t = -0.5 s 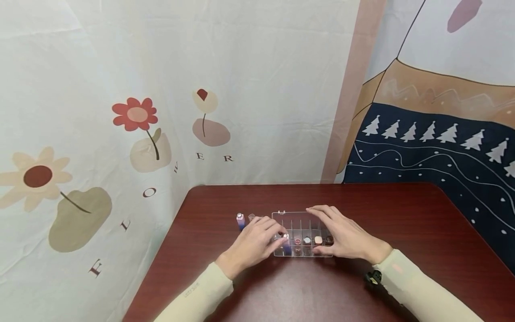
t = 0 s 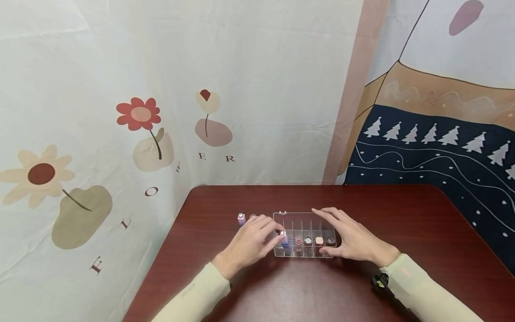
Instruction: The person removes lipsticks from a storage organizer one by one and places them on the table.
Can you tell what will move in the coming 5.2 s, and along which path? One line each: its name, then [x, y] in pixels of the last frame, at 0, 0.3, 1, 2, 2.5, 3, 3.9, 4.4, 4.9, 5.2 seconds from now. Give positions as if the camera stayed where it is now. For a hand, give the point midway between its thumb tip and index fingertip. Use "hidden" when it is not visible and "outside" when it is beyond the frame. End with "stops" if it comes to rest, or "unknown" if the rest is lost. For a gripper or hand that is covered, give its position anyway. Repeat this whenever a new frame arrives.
pink and blue gradient lipstick: [284, 239] [282, 237] [273, 231] [245, 228] [239, 227] [233, 226] [232, 222] stops
left hand: [276, 236] [273, 233] [261, 226] [235, 224] [228, 223] [224, 220] [223, 216] [225, 213] [237, 214] [244, 217]

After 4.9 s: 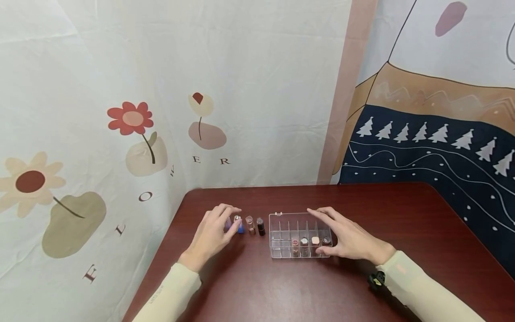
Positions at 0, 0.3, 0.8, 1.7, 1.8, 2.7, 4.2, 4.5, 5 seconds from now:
clear rose-gold lipstick: [295, 247] [295, 247] [295, 247] [295, 247] [295, 247] [295, 245] [293, 242] [290, 240] [282, 237]
left hand: [232, 217] [239, 220] [256, 227] [279, 236] [281, 238] [290, 242] [286, 237] [283, 235] [272, 231]

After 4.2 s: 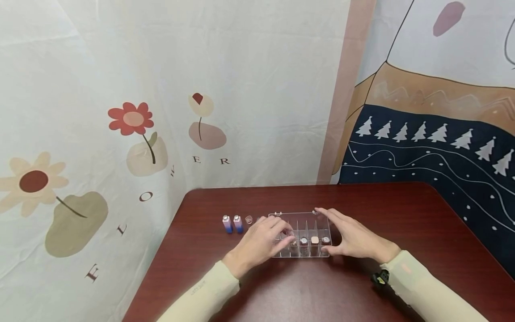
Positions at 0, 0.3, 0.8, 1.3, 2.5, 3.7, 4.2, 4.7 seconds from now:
clear rose-gold lipstick: [292, 241] [289, 240] [281, 236] [271, 233] [260, 237] [259, 235] stops
left hand: [285, 237] [282, 235] [271, 230] [260, 226] [250, 232] [252, 231] [253, 229] [261, 229]

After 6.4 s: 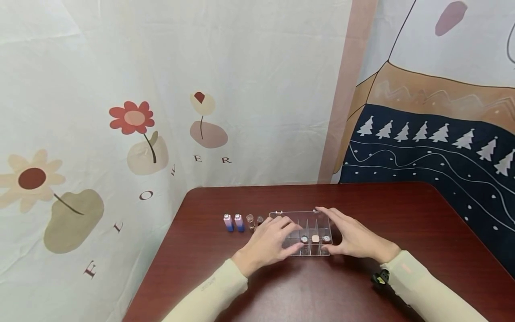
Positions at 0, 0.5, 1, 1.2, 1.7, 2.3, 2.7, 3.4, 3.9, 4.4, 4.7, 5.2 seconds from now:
dark lipstick with silver top: [304, 242] [304, 242] [305, 242] [304, 242] [305, 242] [305, 241] [304, 240] [300, 236] [291, 236] [282, 234] [276, 233] [269, 229]
left hand: [295, 239] [299, 241] [301, 241] [301, 241] [301, 241] [301, 239] [299, 238] [294, 234] [285, 231] [275, 230] [269, 228] [258, 223]

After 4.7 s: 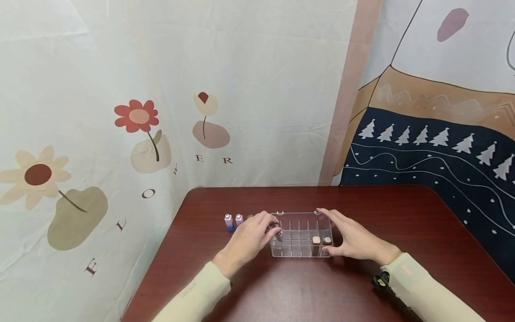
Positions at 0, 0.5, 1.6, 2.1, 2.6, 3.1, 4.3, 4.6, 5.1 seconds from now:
dark lipstick with silver top: [277, 233] [271, 229] [245, 227] [248, 233] stops
left hand: [271, 228] [259, 223] [237, 221] [241, 228] [242, 230] [244, 225] [285, 232] [292, 235] [303, 238]

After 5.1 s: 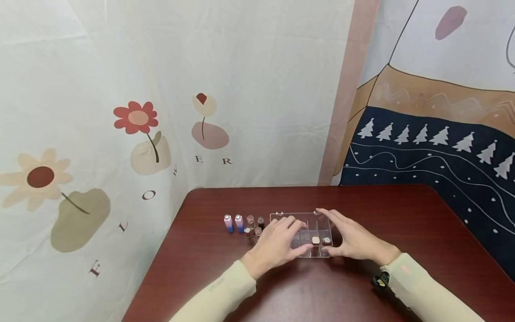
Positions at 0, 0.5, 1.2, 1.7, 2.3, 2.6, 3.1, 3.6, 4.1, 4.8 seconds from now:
brown lipstick with pale pink top: [315, 246] [315, 246] [315, 244] [315, 242] [310, 237] [304, 235] [286, 230] [259, 224] [240, 219] [236, 227]
left hand: [302, 238] [309, 241] [310, 241] [310, 239] [304, 234] [297, 230] [278, 225] [253, 217] [229, 213] [225, 222]

